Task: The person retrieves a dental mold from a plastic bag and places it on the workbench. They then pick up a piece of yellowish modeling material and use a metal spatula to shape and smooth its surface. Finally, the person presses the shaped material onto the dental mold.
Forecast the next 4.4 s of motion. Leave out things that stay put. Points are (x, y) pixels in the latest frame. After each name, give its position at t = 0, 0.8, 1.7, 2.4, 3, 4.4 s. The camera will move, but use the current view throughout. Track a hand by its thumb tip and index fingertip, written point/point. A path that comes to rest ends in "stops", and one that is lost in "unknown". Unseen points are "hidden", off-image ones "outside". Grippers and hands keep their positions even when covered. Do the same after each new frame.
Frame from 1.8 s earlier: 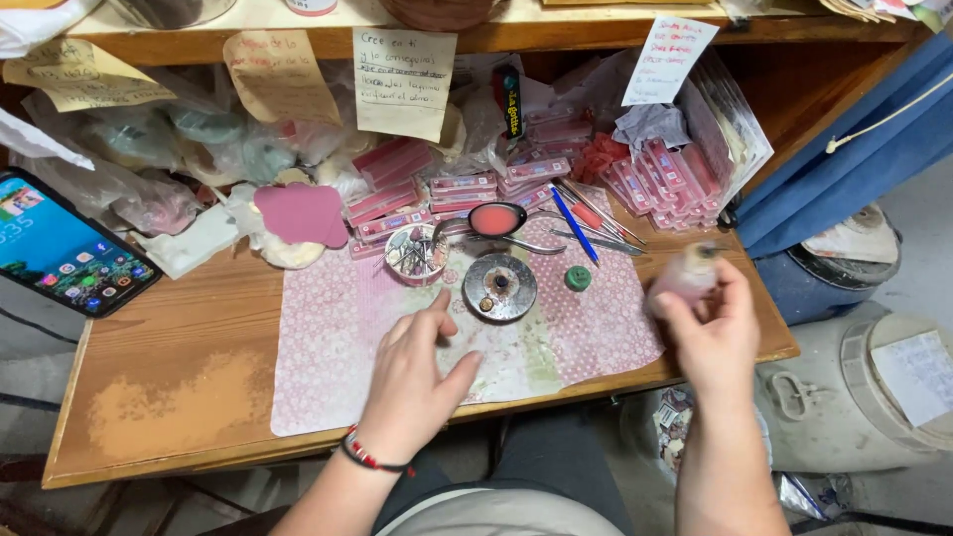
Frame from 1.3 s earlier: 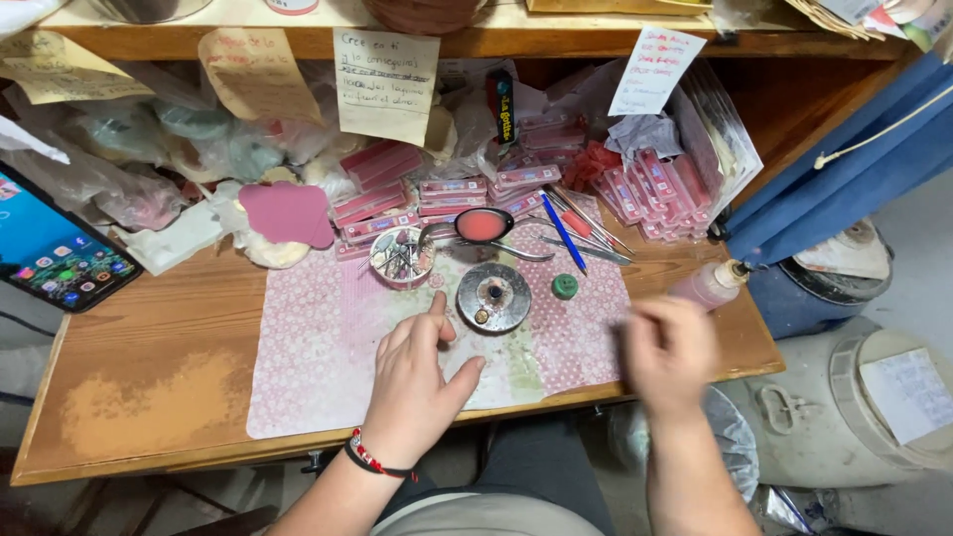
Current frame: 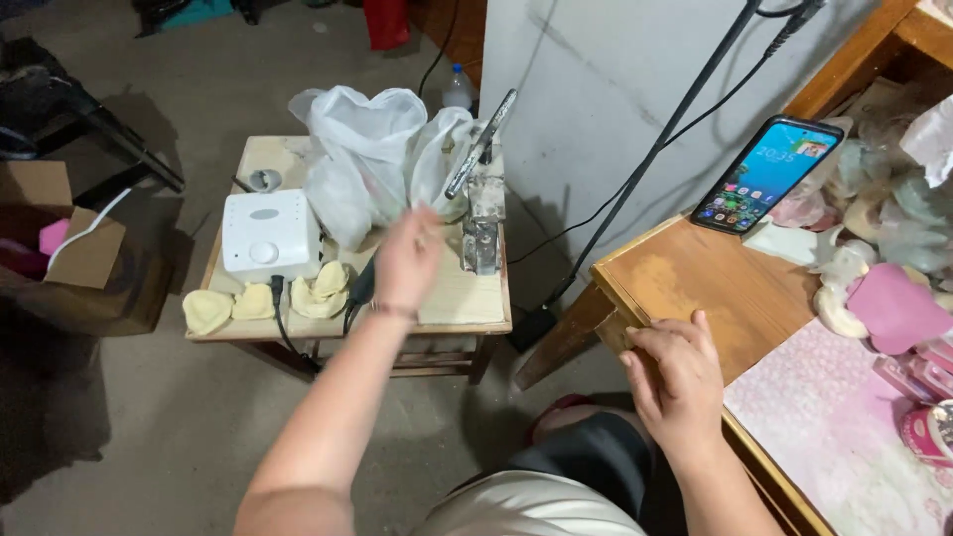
translucent plastic bag: (441, 161) (410, 182) (857, 317) (783, 328) (777, 322) (800, 341)
left hand: (438, 229)/(441, 223) (395, 141)/(388, 133) (826, 275)/(843, 291) (718, 321)/(744, 314) (686, 318)/(719, 313) (710, 336)/(750, 320)
right hand: (627, 354)/(631, 341) (687, 400)/(684, 395) (828, 373)/(813, 351) (742, 406)/(781, 356) (703, 346)/(745, 349) (946, 485)/(940, 466)

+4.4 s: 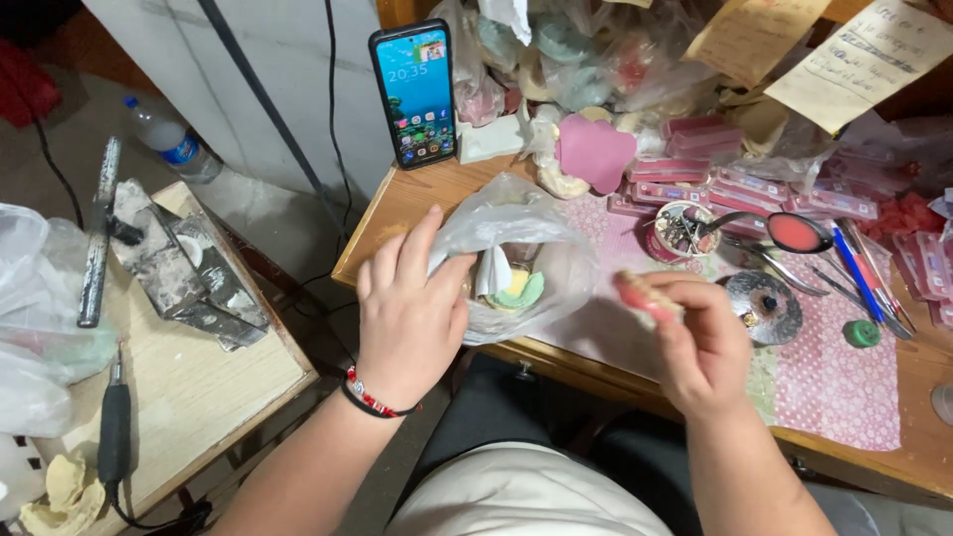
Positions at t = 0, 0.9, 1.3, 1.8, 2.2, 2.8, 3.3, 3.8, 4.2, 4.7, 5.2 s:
translucent plastic bag: (514, 256) (509, 244) (563, 243) stops
white handwritten paper note: (493, 271) (526, 292) (539, 300) (589, 290) (604, 265) (620, 306) (613, 319) (624, 323) (622, 318) (623, 332) (645, 338)
left hand: (451, 296)/(468, 262) (447, 262)/(446, 259) (489, 302)/(492, 271) (530, 242)/(542, 221) (541, 205)/(526, 215) (576, 301)/(575, 273) (569, 292)/(596, 291) (569, 358)/(605, 292) (558, 356)/(595, 285) (577, 361)/(592, 322) (579, 350)/(610, 329)
right hand: (658, 317)/(652, 298) (524, 302)/(517, 302) (560, 346)/(588, 245) (588, 334)/(595, 298) (611, 317)/(655, 309) (621, 328)/(643, 296) (623, 339)/(637, 313) (628, 359)/(637, 324) (650, 349)/(653, 321) (670, 360)/(659, 331) (693, 371)/(689, 331)

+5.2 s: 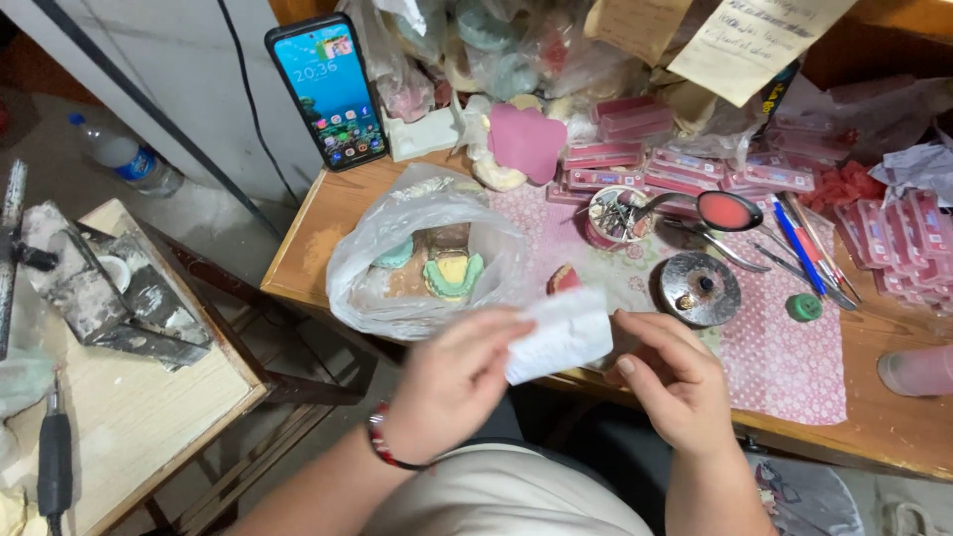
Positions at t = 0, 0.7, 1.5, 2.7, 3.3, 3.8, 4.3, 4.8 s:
translucent plastic bag: (424, 253) (424, 253) (412, 259) (411, 268) (405, 252) (413, 267) (413, 235) (404, 223)
pink wax denture: (563, 280) (563, 280) (563, 280) (563, 280) (563, 280) (563, 280) (563, 280) (581, 286)
white handwritten paper note: (560, 333) (512, 146) (504, 152) stops
brass articulator with green and yellow dental mold: (450, 262) (450, 262) (450, 262) (437, 247) (424, 236) (432, 229) (518, 249) (522, 254)
left hand: (501, 350)/(530, 326) (468, 154)/(495, 130) (411, 246)/(435, 201) (409, 197)/(423, 202) (387, 204)/(429, 179) (384, 222)/(397, 213) (383, 194)/(383, 188) (423, 308)/(427, 259)
right hand: (624, 361)/(620, 320) (588, 344)/(576, 334) (445, 295)/(429, 280) (447, 229)/(471, 208) (455, 219)/(448, 192) (486, 204)/(488, 190) (539, 200)/(543, 186) (537, 219)/(531, 193)

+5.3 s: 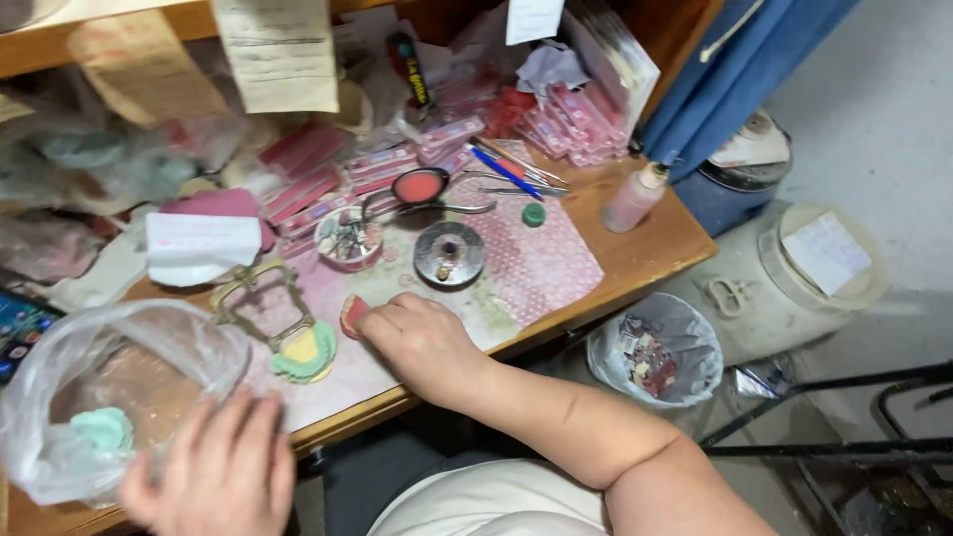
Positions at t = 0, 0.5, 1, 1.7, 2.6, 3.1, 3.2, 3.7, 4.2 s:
pink wax denture: (354, 316) (395, 320) (405, 310) stops
pale yellow plaster dental cast: hidden hidden outside outside outside outside outside outside (493, 398)
left hand: (275, 424)/(268, 393) (365, 422)/(329, 379) (382, 517)/(337, 477) outside outside outside outside outside (504, 406)/(484, 390)
right hand: (371, 334)/(363, 319) (401, 344)/(393, 331) (443, 348)/(444, 353) outside outside outside outside outside/(294, 507) (552, 395)/(538, 370)

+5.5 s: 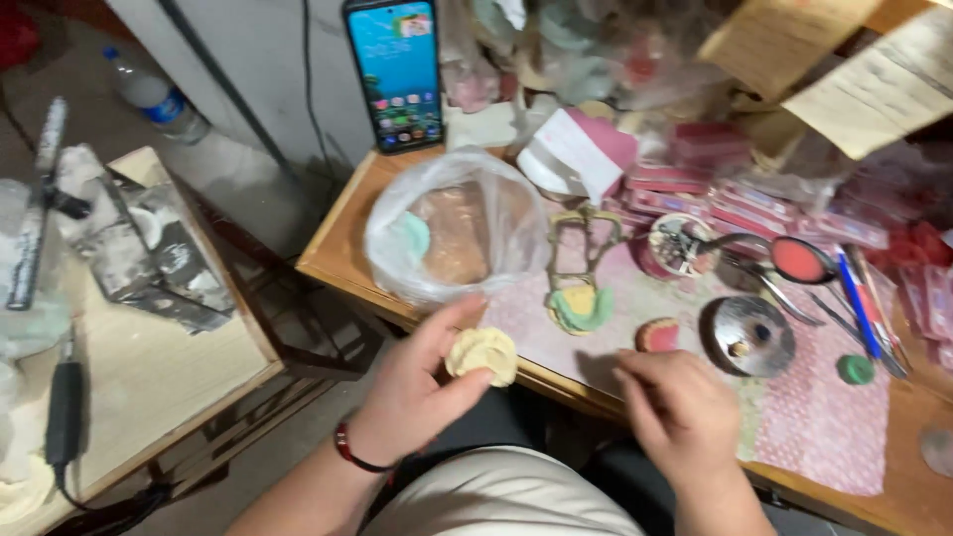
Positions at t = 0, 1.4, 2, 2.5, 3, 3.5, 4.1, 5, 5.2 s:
pale yellow plaster dental cast: (482, 357) (556, 375) (585, 388) (644, 414) (650, 425) (643, 431) (655, 462) (660, 467) (668, 468)
metal spatula knife: hidden hidden hidden hidden (747, 480) (750, 489) (748, 512) (752, 519) (756, 518)
left hand: (485, 376)/(482, 303) (563, 384)/(572, 346) (595, 400)/(599, 374) (646, 413)/(656, 400) (628, 418)/(669, 413) (636, 433)/(655, 419) (640, 452)/(667, 447) (653, 461)/(674, 455) (628, 446)/(678, 453)
right hand: (621, 371)/(621, 362) (850, 335)/(851, 325) (841, 344)/(859, 323) (794, 463)/(793, 445) (708, 479)/(709, 459) (708, 487)/(706, 468) (706, 503)/(701, 494) stops

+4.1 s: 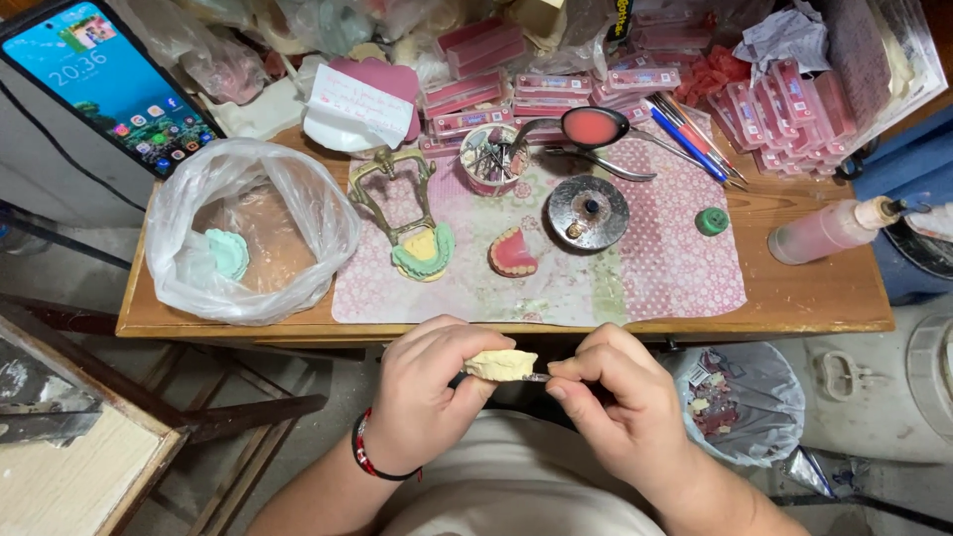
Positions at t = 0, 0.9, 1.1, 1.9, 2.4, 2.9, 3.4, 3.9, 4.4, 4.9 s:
left hand: (485, 362)/(504, 348) (500, 365)/(516, 351) (471, 362)/(512, 348) (487, 368)/(511, 353) (492, 356)/(512, 344) (517, 367)/(508, 347) (520, 374)/(521, 358) (516, 370)/(515, 354) (499, 361)/(511, 346) (501, 375)/(519, 359)

